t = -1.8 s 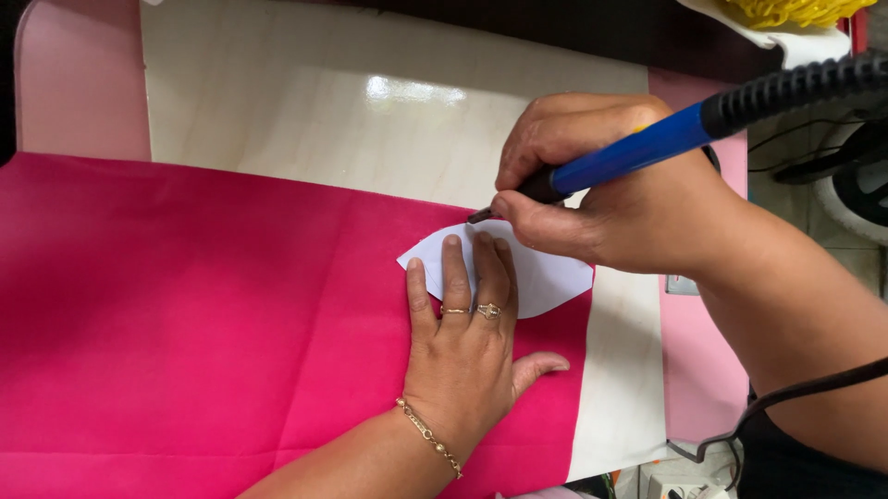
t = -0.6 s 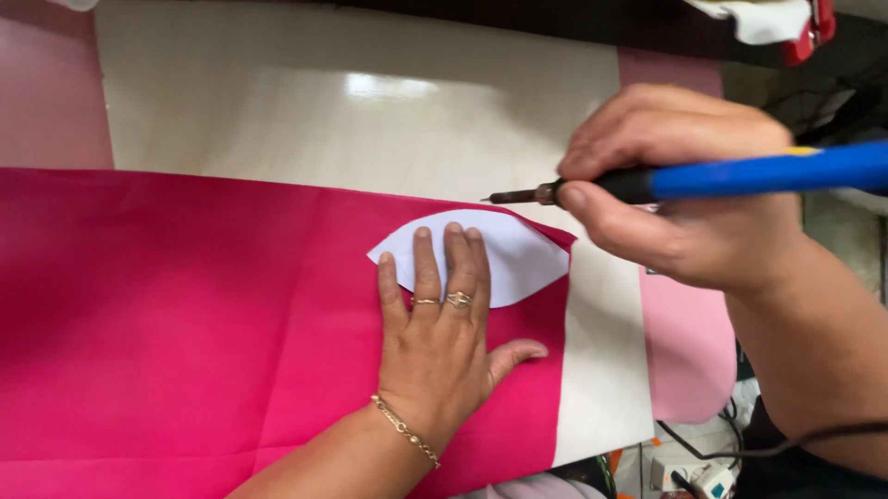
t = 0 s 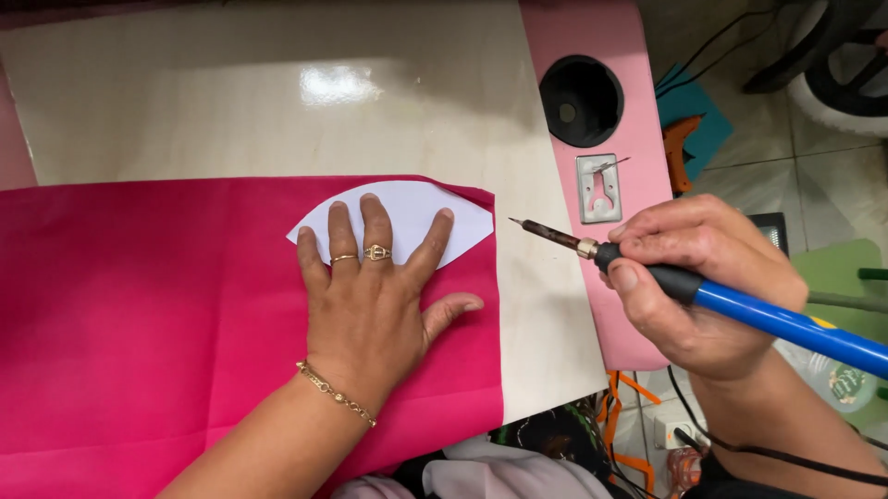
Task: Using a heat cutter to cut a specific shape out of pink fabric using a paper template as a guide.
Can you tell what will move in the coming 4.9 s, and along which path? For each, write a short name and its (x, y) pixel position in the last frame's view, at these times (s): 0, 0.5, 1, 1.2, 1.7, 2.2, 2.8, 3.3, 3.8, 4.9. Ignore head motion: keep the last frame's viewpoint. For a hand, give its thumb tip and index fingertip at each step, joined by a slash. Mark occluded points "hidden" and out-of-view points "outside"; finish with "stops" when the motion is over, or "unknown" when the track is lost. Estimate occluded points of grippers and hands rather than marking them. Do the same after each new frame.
blue-handled heat cutter: (708, 294) (660, 262) (592, 236) (592, 227) (581, 223) (578, 223) (581, 226) (589, 226) (594, 228) (605, 226)
left hand: (478, 302)/(441, 211) (487, 312)/(448, 211) (501, 329)/(448, 210) (503, 333)/(445, 209) (503, 328)/(442, 209) stops
right hand: (614, 256)/(625, 253) (568, 230)/(583, 227) (512, 213)/(524, 207) (512, 205)/(524, 200) (507, 201)/(519, 199) (504, 201)/(515, 199) (505, 206)/(518, 200) (513, 205)/(527, 203) (520, 207)/(533, 205) (528, 207)/(541, 208)

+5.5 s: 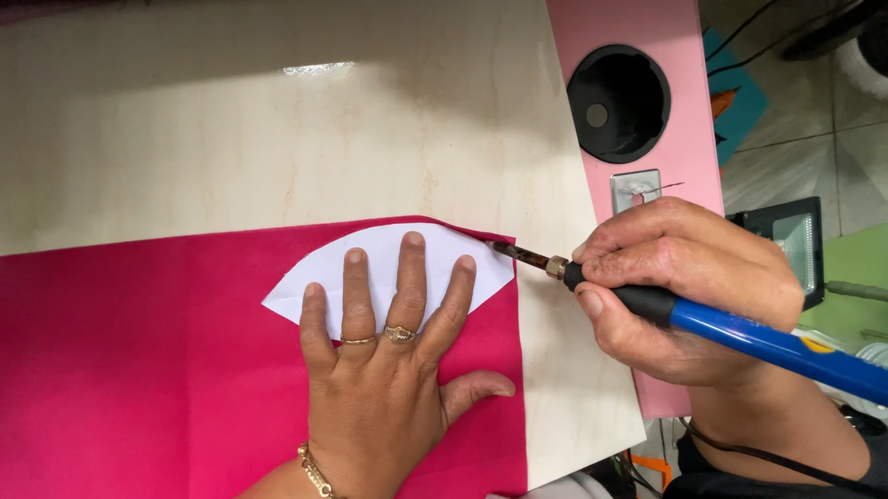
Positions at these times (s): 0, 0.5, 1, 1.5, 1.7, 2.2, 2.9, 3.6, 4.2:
blue-handled heat cutter: (688, 316) (705, 319) (716, 324) (723, 326) (725, 327) (728, 325) (733, 327) (729, 327) (726, 326)
left hand: (530, 392)/(465, 258) (530, 392)/(466, 260) (532, 392)/(467, 259) (531, 392)/(469, 260) (530, 391)/(469, 260) (534, 394)/(488, 267) stops
right hand: (579, 277)/(593, 278) (592, 283)/(605, 284) (596, 286)/(613, 291) (602, 290)/(619, 294) (603, 291)/(620, 295) (608, 289)/(624, 293) (612, 295)/(627, 295) (611, 289)/(623, 295) (605, 290)/(624, 295)

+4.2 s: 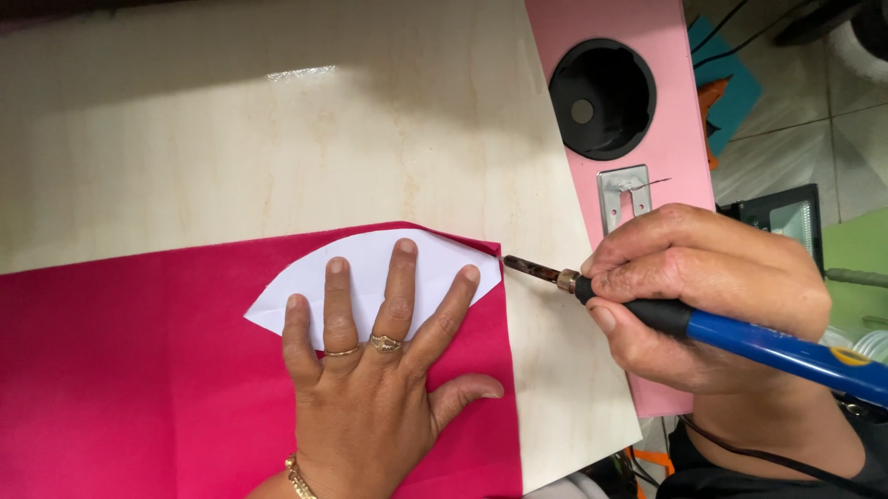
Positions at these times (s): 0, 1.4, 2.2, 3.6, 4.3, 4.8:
blue-handled heat cutter: (703, 327) (684, 323) (712, 330) (736, 323) (757, 299) (728, 219)
white petal-shaped paper template: (375, 290) (372, 290) (374, 291) (371, 295) (405, 325) (403, 327)
left hand: (515, 389)/(469, 269) (518, 394)/(468, 271) (516, 390)/(470, 270) (516, 395)/(467, 276) (527, 426)/(473, 321) (512, 417)/(453, 313)
right hand: (582, 293)/(602, 297) (567, 294)/(583, 289) (590, 296)/(605, 299) (604, 288)/(622, 271) (684, 281)/(693, 257) (728, 239)/(741, 202)

